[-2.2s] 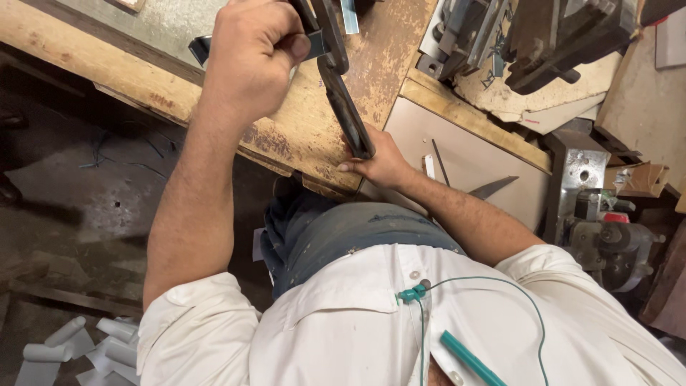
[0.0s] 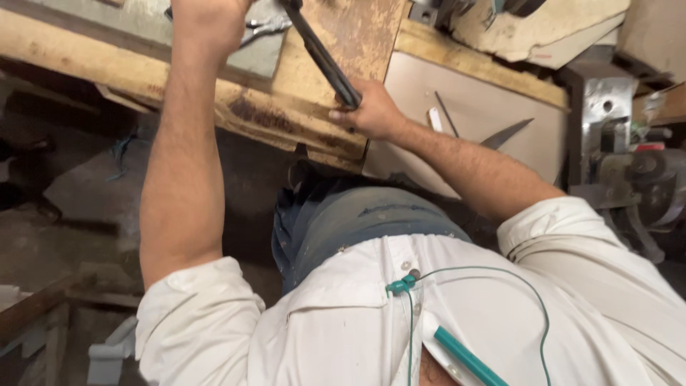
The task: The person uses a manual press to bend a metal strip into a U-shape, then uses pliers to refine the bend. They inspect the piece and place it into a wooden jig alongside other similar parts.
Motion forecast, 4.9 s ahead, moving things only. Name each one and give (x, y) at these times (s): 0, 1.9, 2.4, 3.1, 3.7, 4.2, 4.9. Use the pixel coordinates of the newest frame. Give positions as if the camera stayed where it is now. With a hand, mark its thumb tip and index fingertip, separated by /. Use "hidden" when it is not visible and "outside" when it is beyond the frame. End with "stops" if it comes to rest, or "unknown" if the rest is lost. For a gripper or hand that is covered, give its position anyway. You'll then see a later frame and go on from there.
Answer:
large metal tin snips: (309, 41) (315, 47) (319, 42) (383, 129) (378, 137) (374, 118) hidden
dark bent steel strip: hidden (232, 7) (251, 54) (273, 109) (352, 162) (309, 157) (410, 211)
left hand: outside/(244, 4) (262, 1)/outside outside/(269, 9) (288, 67)/(282, 77) (361, 142)/(362, 139) (321, 133)/(321, 124) (428, 195)/(426, 186)
right hand: (329, 118)/(343, 106) (326, 128)/(341, 110) (325, 109)/(344, 106) (390, 207)/(392, 194) (368, 181)/(390, 155) (372, 216)/(393, 187) unknown

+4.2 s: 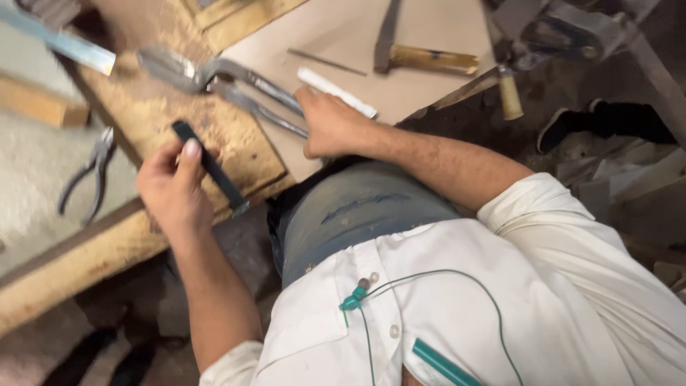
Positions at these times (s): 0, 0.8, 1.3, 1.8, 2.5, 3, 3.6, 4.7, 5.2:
dark bent steel strip: (210, 166) (324, 117) (327, 127) (365, 77) (335, 97) (321, 99) (323, 72) hidden hidden
narrow white wooden insert: (337, 93) (337, 93) (337, 93) (337, 93) (337, 93) outside (342, 40) (330, 50) (326, 60)
left hand: (192, 143)/(188, 135) (319, 89)/(314, 82) (318, 103)/(310, 99) (366, 53)/(357, 49) (333, 77)/(307, 63) (316, 72)/(302, 68) (283, 40)/(289, 41) (311, 45)/(296, 41) (298, 55)/(288, 50)

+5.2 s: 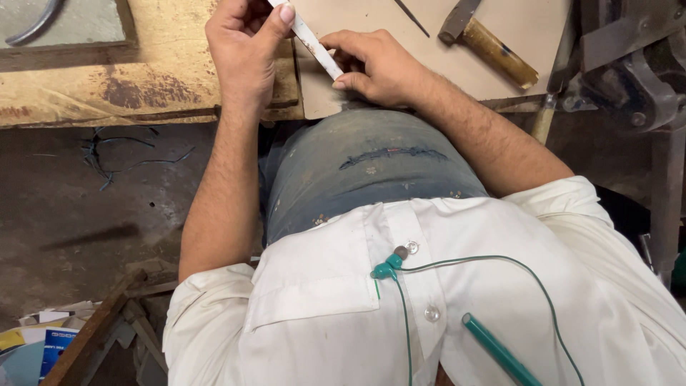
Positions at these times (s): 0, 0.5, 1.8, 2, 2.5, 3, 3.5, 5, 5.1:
dark bent steel strip: hidden hidden (341, 65) (334, 69) (252, 23) outside outside outside outside
narrow white wooden insert: (309, 39) (322, 45) (378, 81) (361, 87) (204, 11) outside outside outside outside
left hand: (285, 10)/outside (300, 19)/outside (334, 63)/(315, 1) (324, 76)/(329, 40) (253, 32)/(257, 21) outside outside outside outside
right hand: (336, 85)/(318, 43) (353, 91)/(333, 48) (375, 121)/(366, 74) (371, 121)/(359, 78) (310, 95)/(281, 28) (52, 31)/outside outside outside outside

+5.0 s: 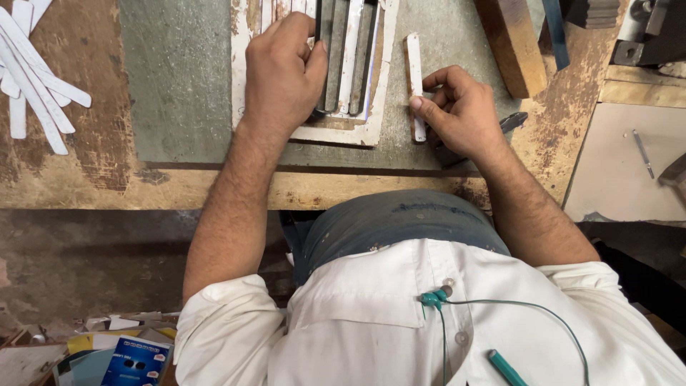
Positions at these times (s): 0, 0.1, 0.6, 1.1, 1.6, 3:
narrow white wooden insert: (415, 86) (414, 88) (416, 87) (397, 88) stops
long brown wooden block: (511, 43) (511, 43) (511, 43) (511, 43) (511, 43) (457, 160)
right hand: (415, 100)/(427, 88) (414, 101)/(427, 89) (416, 100)/(429, 88) (369, 134)/(373, 116) (325, 177)/(320, 117) (346, 159)/(361, 113)

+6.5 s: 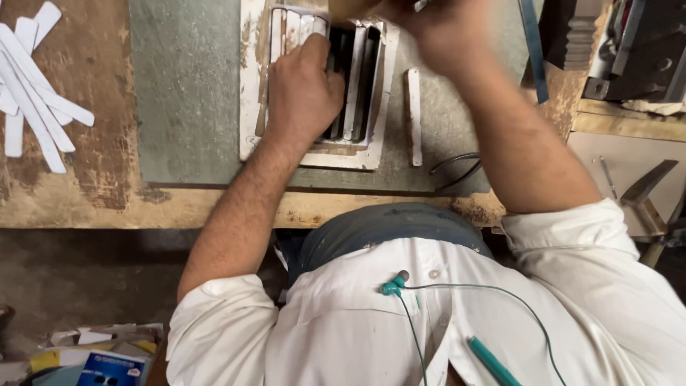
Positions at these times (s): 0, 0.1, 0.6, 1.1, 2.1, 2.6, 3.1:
dark bent steel strip: (333, 73) (335, 83) (321, 86) (328, 81) (324, 93) stops
long brown wooden block: (359, 9) (380, 5) outside outside (439, 11) (443, 10) (448, 13)
left hand: (322, 76)/(323, 64) (323, 74)/(323, 62) (314, 81)/(319, 71) (313, 79)/(320, 74) (313, 26)/(308, 20) (318, 29)/(316, 25) (319, 27)/(319, 35)
right hand: outside (386, 4)/outside outside (395, 6)/outside (402, 19)/(421, 2) (408, 18)/(425, 1) (408, 21)/(428, 2)

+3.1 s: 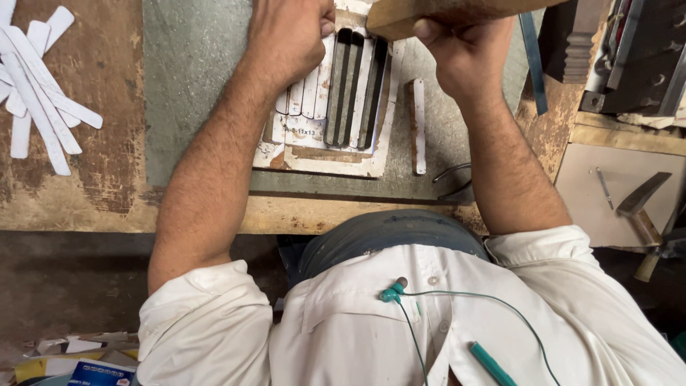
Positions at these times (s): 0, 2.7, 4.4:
long brown wooden block: (456, 12) (412, 104) hidden
left hand: (325, 24)/(325, 32) (280, 60)/(257, 24) (287, 61)/(271, 30)
right hand: (415, 19)/outside (339, 127)/(344, 89) unknown

